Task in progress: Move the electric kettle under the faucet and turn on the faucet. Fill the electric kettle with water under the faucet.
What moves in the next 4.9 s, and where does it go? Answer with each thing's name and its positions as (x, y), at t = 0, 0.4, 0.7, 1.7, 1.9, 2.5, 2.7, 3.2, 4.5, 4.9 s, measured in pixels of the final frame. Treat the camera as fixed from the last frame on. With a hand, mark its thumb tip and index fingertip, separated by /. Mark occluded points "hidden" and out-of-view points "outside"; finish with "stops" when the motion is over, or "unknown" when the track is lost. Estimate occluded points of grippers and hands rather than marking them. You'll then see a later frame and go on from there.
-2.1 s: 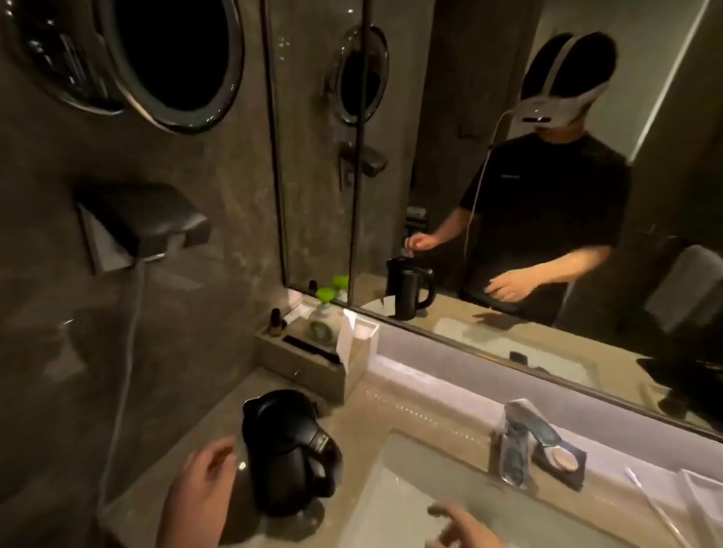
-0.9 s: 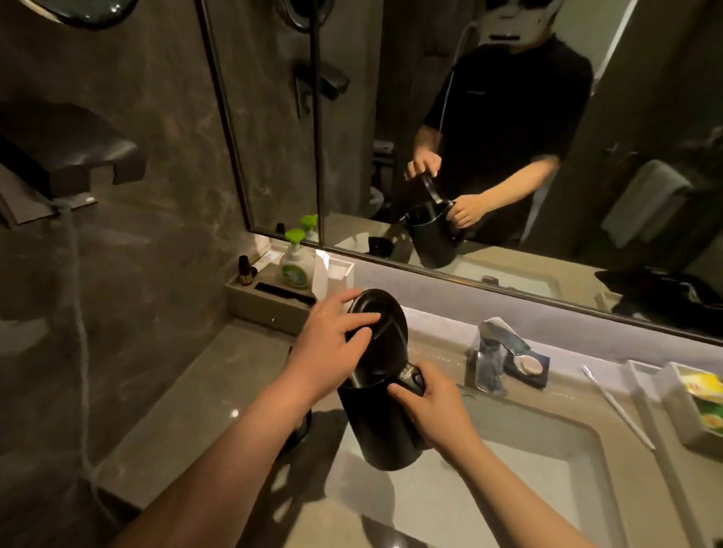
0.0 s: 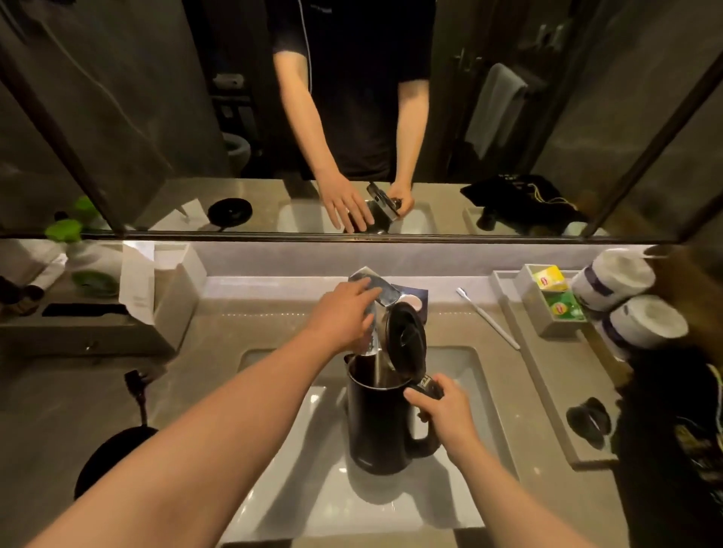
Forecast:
black electric kettle: (381, 409) (382, 397) (381, 394) (375, 400) stops
left hand: (372, 314)/(378, 287) (383, 306)/(385, 285) (383, 287)/(380, 288) (363, 305)/(376, 279) (362, 304)/(374, 278) (360, 309)/(374, 280) stops
right hand: (404, 393)/(415, 395) (406, 380)/(414, 379) (406, 377)/(414, 376) (396, 381)/(408, 381) (398, 381)/(409, 381) (396, 381)/(407, 380) (395, 380)/(406, 380) (397, 384)/(408, 384) stops

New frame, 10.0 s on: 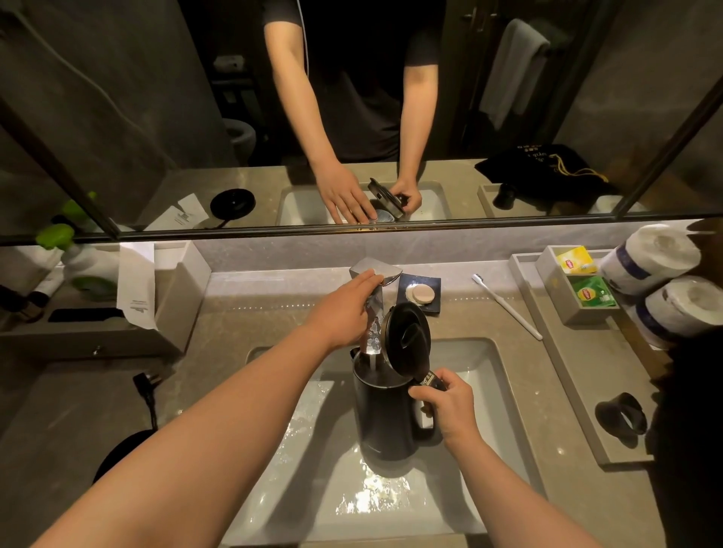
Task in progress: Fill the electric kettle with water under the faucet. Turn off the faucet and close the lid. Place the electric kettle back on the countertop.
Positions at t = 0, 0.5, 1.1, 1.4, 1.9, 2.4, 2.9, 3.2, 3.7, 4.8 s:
black electric kettle: (387, 403) (386, 402) (384, 404) (384, 405) (385, 400) (394, 416) (407, 434) (400, 427) (381, 432) (45, 504)
left hand: (367, 306)/(380, 271) (361, 308)/(380, 272) (361, 310)/(382, 273) (362, 310)/(383, 273) (363, 311)/(383, 273) (368, 289)/(376, 271) (381, 357)/(388, 328) (358, 369)/(362, 335) (333, 380)/(329, 333) outside
right hand: (409, 392)/(425, 394) (408, 391)/(423, 391) (407, 393)/(422, 393) (407, 394)/(423, 393) (412, 392)/(425, 392) (424, 414)/(441, 408) (441, 433)/(456, 425) (445, 428)/(457, 415) (436, 428)/(444, 400) (106, 469)/(102, 443)

